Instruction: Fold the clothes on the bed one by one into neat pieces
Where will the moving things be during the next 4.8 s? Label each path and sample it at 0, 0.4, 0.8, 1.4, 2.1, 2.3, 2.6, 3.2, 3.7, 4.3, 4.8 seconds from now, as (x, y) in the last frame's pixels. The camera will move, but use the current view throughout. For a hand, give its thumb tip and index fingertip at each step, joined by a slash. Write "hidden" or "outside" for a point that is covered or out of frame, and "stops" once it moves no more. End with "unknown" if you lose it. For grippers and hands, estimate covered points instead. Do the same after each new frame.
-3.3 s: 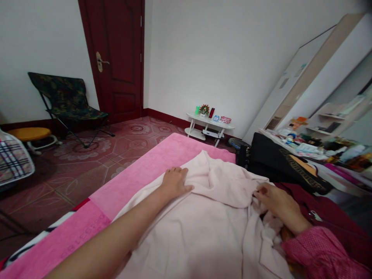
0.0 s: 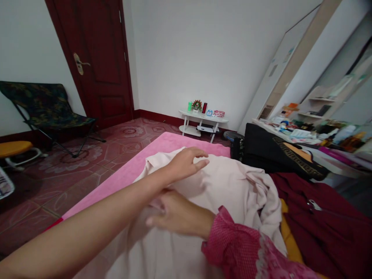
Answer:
pale pink sweatshirt: (218, 198) (193, 209) (195, 208) (194, 207) (191, 223) (191, 227) (199, 234) (196, 217) (195, 215) (195, 211) (195, 206)
left hand: (208, 162)/(208, 160) (181, 165)/(182, 161) unknown

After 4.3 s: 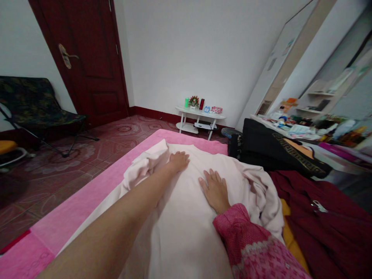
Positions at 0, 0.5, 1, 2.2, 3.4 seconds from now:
left hand: (189, 159)/(189, 157) (185, 158)/(183, 145) (188, 162)/(187, 157) (185, 149)/(191, 143) (190, 181)/(188, 169)
right hand: (201, 179)/(205, 172) (202, 179)/(205, 172) (202, 179)/(205, 172) (205, 178)/(209, 172) (212, 172)/(218, 167)

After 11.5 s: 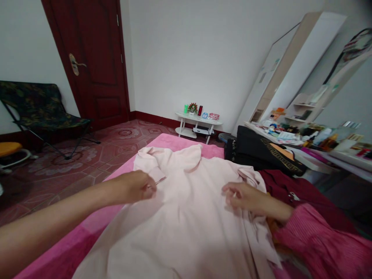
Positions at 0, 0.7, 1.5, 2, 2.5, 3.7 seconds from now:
pale pink sweatshirt: (189, 213) (195, 201) (191, 206) (186, 221) (187, 219) (182, 210)
left hand: (160, 185)/(162, 182) (180, 153)/(179, 153) (183, 168)/(179, 157) (145, 214)/(158, 209) unknown
right hand: (229, 202)/(224, 194) (228, 164)/(227, 163) (220, 171)/(225, 167) (247, 241)/(229, 230) (236, 246)/(246, 254) (199, 189)/(197, 183)

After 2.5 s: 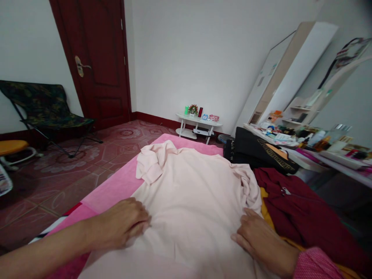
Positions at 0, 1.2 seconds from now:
pale pink sweatshirt: (189, 211) (184, 203)
right hand: (233, 233)/(242, 240) (200, 185)/(198, 179)

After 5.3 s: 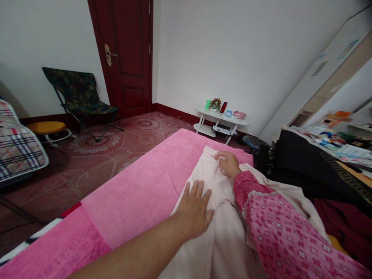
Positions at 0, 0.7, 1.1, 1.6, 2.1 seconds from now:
pale pink sweatshirt: (220, 221) (219, 221) (220, 228) (215, 258) (220, 271)
left hand: (216, 211)/(212, 191) (217, 210)/(211, 190) (214, 210)/(211, 191) (194, 200)/(200, 187) outside/(166, 260)
right hand: (221, 162)/(216, 157) (203, 159)/(202, 154) (202, 166)/(205, 159) (211, 213)/(211, 194) (212, 213)/(212, 195)

